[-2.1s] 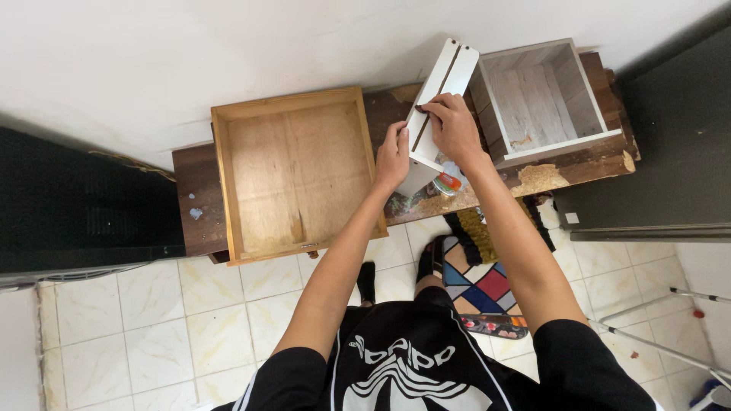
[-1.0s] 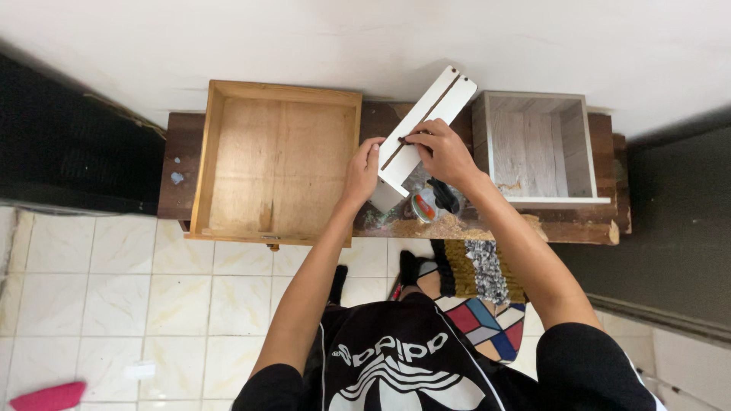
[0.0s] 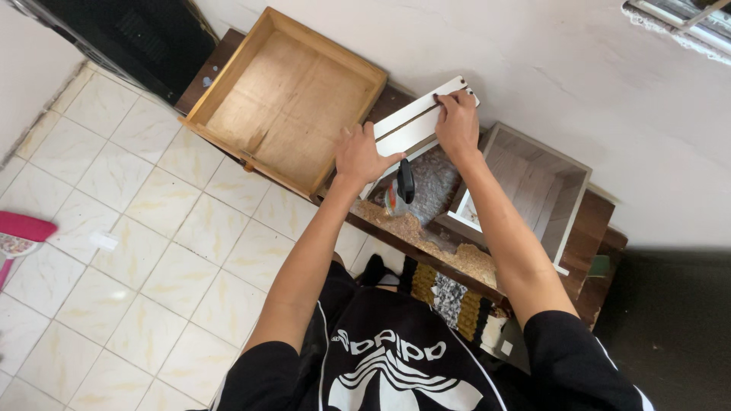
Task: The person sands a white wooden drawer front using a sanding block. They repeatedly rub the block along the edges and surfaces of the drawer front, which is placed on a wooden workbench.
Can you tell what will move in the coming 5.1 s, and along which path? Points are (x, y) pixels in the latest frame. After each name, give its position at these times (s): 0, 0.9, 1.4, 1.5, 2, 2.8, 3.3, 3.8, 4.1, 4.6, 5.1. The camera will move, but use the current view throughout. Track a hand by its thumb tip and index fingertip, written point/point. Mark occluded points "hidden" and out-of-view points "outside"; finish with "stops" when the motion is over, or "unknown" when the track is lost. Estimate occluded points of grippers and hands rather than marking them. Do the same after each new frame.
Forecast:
small white wooden drawer: (416, 131) (408, 132) (406, 130) (408, 131) (417, 133) (433, 123) (436, 119) (429, 125) (433, 127) (425, 132) (431, 128)
small dark sanding block: (437, 98) (425, 117) (412, 124) (412, 126) (440, 109) (449, 98) (390, 133) (421, 104) (380, 137) (421, 112) (413, 139)
left hand: (403, 157)/(369, 133) (399, 160)/(366, 133) (399, 157)/(365, 128) (399, 159)/(364, 126) (409, 148)/(341, 124) (370, 131)/(360, 123) (368, 135)/(359, 122) (388, 153)/(364, 142) stops
right hand: (443, 106)/(438, 98) (435, 127)/(427, 119) (419, 135)/(411, 126) (419, 137)/(411, 130) (449, 113)/(441, 108) (463, 104)/(452, 98) (408, 137)/(393, 133) (432, 111)/(422, 104) (394, 142)/(380, 138) (431, 118)/(421, 111) (430, 141)/(418, 137)

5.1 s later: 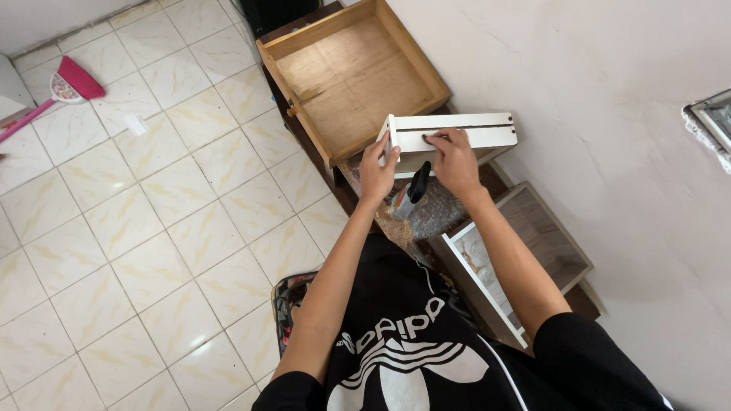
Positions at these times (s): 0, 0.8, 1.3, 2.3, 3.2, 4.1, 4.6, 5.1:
small dark sanding block: (426, 138) (420, 138) (400, 121) (441, 123) (456, 111) (476, 118) (507, 101) (499, 119)
left hand: (398, 148)/(388, 132) (396, 145)/(386, 129) (396, 146)/(387, 130) (398, 143)/(387, 124) (389, 111)/(387, 112) (396, 111)/(390, 112) stops
right hand: (439, 147)/(430, 139) (433, 145)/(423, 138) (410, 140)/(401, 125) (450, 133)/(443, 124) (462, 120)/(456, 111) (484, 129)/(478, 120) (508, 111)/(504, 102) (504, 128)/(500, 119)

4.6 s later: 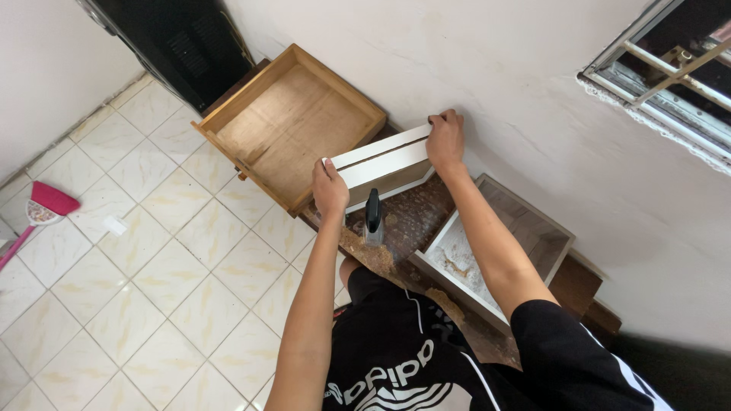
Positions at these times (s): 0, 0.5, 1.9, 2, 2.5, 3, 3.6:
small white wooden drawer: (386, 167) (384, 164) (398, 169) (396, 169) (404, 168) (404, 168) (405, 181)
small dark sanding block: (432, 119) (427, 140) (407, 157) (412, 148) (355, 171) (345, 161) (357, 161)
left hand: (328, 160)/(325, 159) (328, 161)/(327, 160) (340, 168)/(326, 160) (347, 180)/(330, 165) (356, 191)/(339, 171) (355, 190)/(339, 171) (356, 202)/(344, 180)
right hand: (435, 128)/(429, 121) (434, 147)/(428, 139) (417, 162)/(408, 156) (423, 155)/(415, 148) (371, 177)/(358, 172) (356, 166)/(345, 161) (369, 166)/(358, 160)

